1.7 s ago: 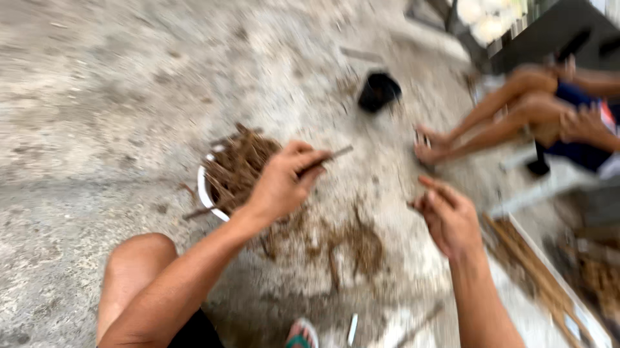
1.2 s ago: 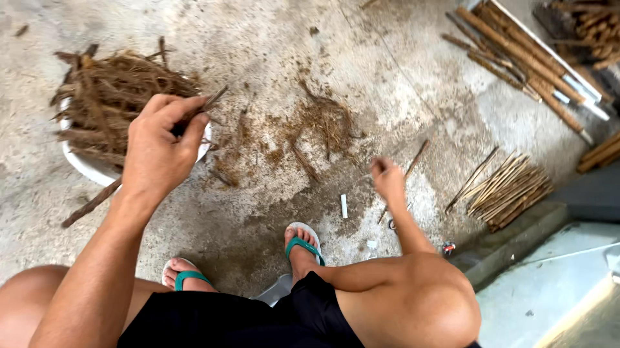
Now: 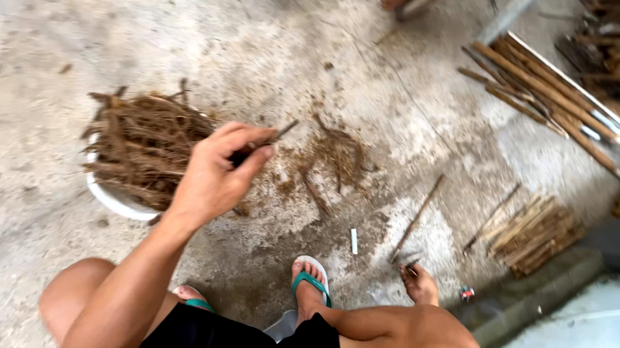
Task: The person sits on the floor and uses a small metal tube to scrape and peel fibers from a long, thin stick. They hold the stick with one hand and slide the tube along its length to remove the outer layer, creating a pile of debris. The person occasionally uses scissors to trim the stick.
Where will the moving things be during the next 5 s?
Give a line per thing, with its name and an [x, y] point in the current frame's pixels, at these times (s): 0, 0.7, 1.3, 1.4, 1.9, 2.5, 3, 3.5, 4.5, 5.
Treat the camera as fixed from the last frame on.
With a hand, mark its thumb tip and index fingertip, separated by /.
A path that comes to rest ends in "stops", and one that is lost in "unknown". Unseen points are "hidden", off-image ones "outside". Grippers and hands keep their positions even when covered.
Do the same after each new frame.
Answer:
thin fiber-covered stick: [231, 166] [238, 168] [240, 166] [237, 167] [237, 230] [225, 257] [235, 240] [234, 255] [239, 247] [282, 169]
black-handled scissors: [410, 263] [309, 209] [299, 182] [301, 181] [325, 156] [317, 157] [329, 167] [323, 158] [329, 159] [344, 141]
left hand: [269, 152]/[274, 132] [270, 158]/[284, 126] [270, 162]/[281, 125] [269, 159]/[274, 122] [264, 158]/[284, 134] [263, 160]/[285, 136] [281, 172]/[296, 144] [284, 177]/[297, 146] [281, 176]/[292, 143] [295, 178]/[309, 160]
right hand: [413, 256]/[408, 257] [345, 225]/[298, 228] [319, 194]/[289, 191] [317, 196]/[290, 186] [326, 175]/[340, 120] [340, 179]/[324, 128] [334, 202]/[339, 144] [338, 187]/[342, 131] [328, 188]/[340, 137] [326, 152]/[340, 122]

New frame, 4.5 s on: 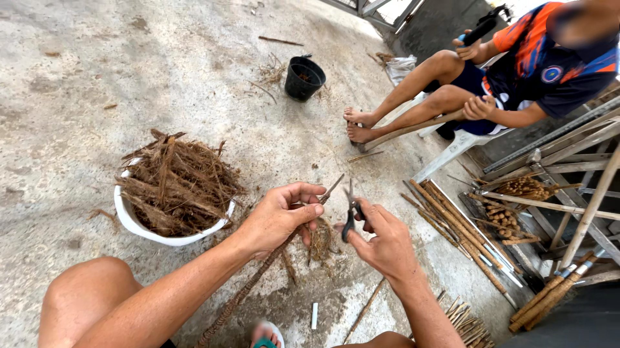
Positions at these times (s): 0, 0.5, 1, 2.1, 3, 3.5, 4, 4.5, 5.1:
thin fiber-covered stick: [271, 259] [307, 214] [339, 170] [226, 153] [205, 140] [220, 152] [233, 160] stops
black-handled scissors: [352, 206] [359, 198] [401, 201] [300, 217] [492, 117] [348, 189] [345, 176] stops
left hand: [321, 210]/[327, 193] [316, 220]/[327, 212] [323, 215]/[322, 211] [234, 160]/[236, 161] [211, 156]/[213, 159] [226, 172]/[228, 174] [236, 180]/[238, 182] [237, 183]/[237, 187] [237, 184]/[237, 187]
right hand: [340, 230]/[355, 198] [341, 207]/[351, 191] [385, 199]/[402, 187] [292, 225]/[294, 209] [509, 108]/[495, 106] [341, 194]/[349, 197] [337, 186]/[344, 190] stops

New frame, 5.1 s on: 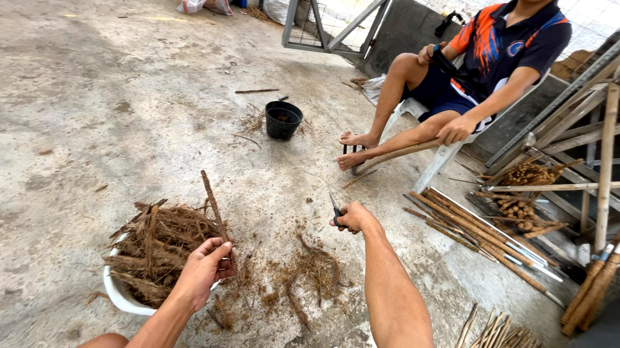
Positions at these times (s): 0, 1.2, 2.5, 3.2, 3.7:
thin fiber-covered stick: [221, 226] [221, 228] [253, 265] stops
left hand: [228, 245]/[230, 248] [228, 247]/[231, 249] [250, 280]/[249, 279] stops

